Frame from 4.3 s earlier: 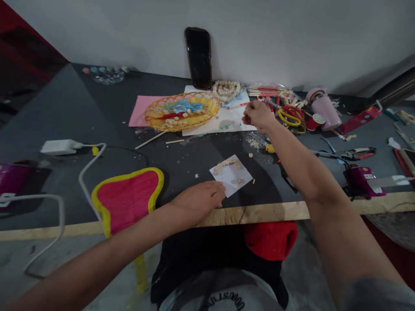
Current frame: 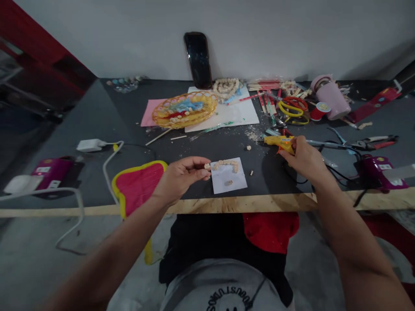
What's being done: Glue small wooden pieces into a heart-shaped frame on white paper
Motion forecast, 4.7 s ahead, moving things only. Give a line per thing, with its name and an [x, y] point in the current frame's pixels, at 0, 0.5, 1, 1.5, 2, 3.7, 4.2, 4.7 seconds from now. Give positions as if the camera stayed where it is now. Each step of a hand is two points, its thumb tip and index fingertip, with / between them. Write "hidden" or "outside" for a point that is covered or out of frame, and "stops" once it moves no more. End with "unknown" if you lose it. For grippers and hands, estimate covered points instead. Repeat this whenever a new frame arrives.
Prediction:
yellow hot glue gun: [281, 143] [297, 135] [300, 149] [257, 181] [254, 183] [269, 116] [255, 117] [253, 118]
small wooden piece: [207, 166] [206, 169] [204, 174] [213, 177] [214, 179] [214, 179] [213, 177] [213, 174]
left hand: [212, 171]/[210, 163] [210, 173]/[209, 168] [209, 177]/[206, 172] [215, 181]/[213, 177] [215, 184]/[215, 180] [214, 181]/[213, 179] [212, 178]/[212, 178] [210, 177]/[210, 177]
right hand: [281, 152]/[290, 144] [295, 144]/[313, 136] [293, 159]/[290, 153] [258, 195]/[248, 188] [255, 197]/[247, 193] [265, 111]/[267, 119] [261, 115]/[271, 128] [222, 161]/[219, 160]

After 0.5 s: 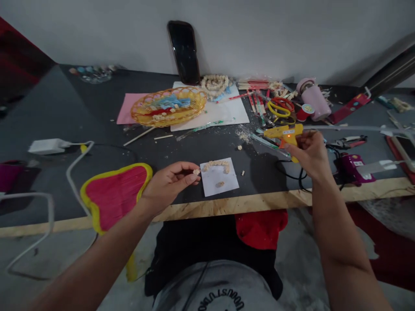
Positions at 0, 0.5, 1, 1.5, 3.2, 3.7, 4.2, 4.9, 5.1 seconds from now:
partial heart frame of wooden pieces: [217, 163] [217, 163] [217, 163] [217, 163] [217, 163] [217, 163] [210, 166] stops
yellow hot glue gun: [285, 136] [289, 149] [249, 182] [247, 184] [260, 116] [246, 117] stops
small wooden piece: [196, 172] [194, 177] [203, 179] [205, 182] [205, 182] [203, 179] [203, 176] hidden hidden
left hand: [201, 176]/[199, 171] [199, 180]/[196, 174] [206, 184]/[203, 179] [207, 187]/[206, 182] [205, 183]/[204, 181] [203, 180]/[202, 180] [200, 179]/[200, 179] stops
right hand: [284, 144]/[300, 136] [284, 159]/[280, 153] [251, 196]/[240, 189] [248, 198]/[240, 194] [255, 111]/[257, 120] [252, 115]/[261, 128] [213, 163]/[210, 161] [212, 167]/[209, 167] [212, 167]/[209, 168]

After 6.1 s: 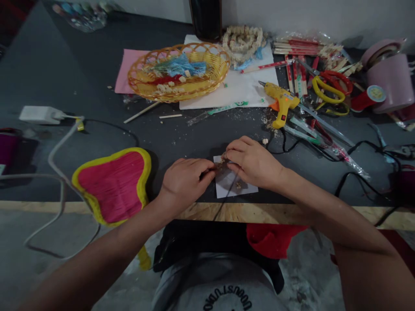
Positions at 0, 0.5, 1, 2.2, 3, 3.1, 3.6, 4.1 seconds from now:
partial heart frame of wooden pieces: [224, 159] [225, 159] [233, 158] [227, 158] stops
left hand: [212, 170]/[214, 171] [212, 172]/[213, 169] [215, 168]/[219, 160] [219, 168]/[222, 159] [219, 172]/[222, 159] [216, 172]/[222, 157] [206, 166]/[215, 160] [207, 167]/[216, 162]
right hand: [229, 163]/[224, 162] [229, 163]/[223, 161] [246, 155]/[238, 152] [233, 159]/[228, 158] [230, 163]/[227, 154] [228, 166]/[227, 156] [214, 177]/[231, 173] [216, 171]/[228, 177]

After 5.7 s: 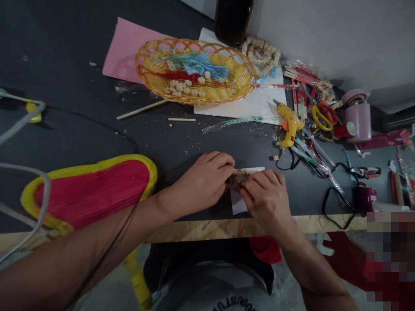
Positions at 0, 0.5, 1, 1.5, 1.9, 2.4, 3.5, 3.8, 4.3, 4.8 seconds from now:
left hand: [224, 181]/[234, 177] [223, 181]/[234, 178] [236, 185]/[241, 174] [237, 183]/[241, 171] [238, 183]/[241, 171] [238, 182]/[241, 171] [241, 187]/[241, 171] [236, 182]/[236, 167] [173, 96]/[177, 81] [202, 83]/[203, 83]
right hand: [241, 184]/[245, 191] [242, 186]/[249, 191] [266, 176]/[255, 173] [255, 187]/[251, 172] [255, 188]/[250, 172] [256, 188]/[251, 172] [292, 167]/[284, 163] [291, 176]/[282, 169] [283, 199]/[277, 195] [283, 199]/[276, 198]

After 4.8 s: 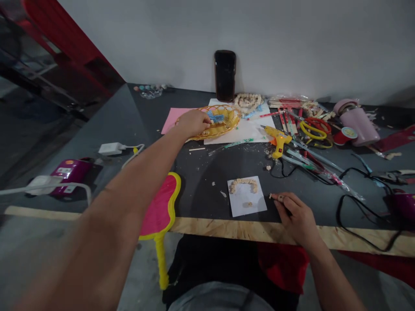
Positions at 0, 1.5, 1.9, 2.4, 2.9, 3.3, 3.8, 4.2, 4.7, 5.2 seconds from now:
left hand: [208, 126]/[209, 126] [236, 204]/[236, 203] [227, 209]/[231, 206] [224, 220]/[232, 209] [225, 219]/[232, 209] [223, 220]/[232, 211] [224, 220]/[231, 211] [223, 218]/[233, 209] [222, 219]/[230, 204] [226, 214]/[235, 201]
right hand: [277, 202]/[271, 202] [258, 208]/[253, 205] [249, 207]/[249, 205] [238, 200]/[242, 202] [237, 196]/[240, 198] [237, 196]/[240, 197] [237, 195]/[239, 196] [268, 188]/[264, 185] [268, 194]/[263, 192] [269, 204]/[264, 198]

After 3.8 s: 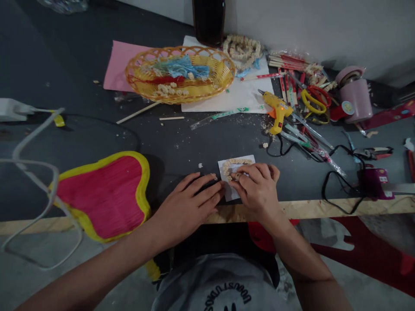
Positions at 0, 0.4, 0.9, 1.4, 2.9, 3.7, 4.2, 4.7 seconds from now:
partial heart frame of wooden pieces: [235, 162] [235, 162] [235, 162] [235, 162] [247, 160] [242, 160] stops
left hand: [215, 206]/[223, 195] [214, 205]/[226, 194] [213, 206]/[222, 188] [218, 200]/[227, 184] [233, 177]/[245, 163] [229, 151]/[232, 146] [233, 152]/[236, 153] [233, 143]/[230, 145]
right hand: [231, 179]/[233, 179] [267, 170]/[262, 166] [264, 176]/[258, 173] [265, 185]/[259, 179] [263, 165]/[252, 164] [275, 163]/[265, 165] stops

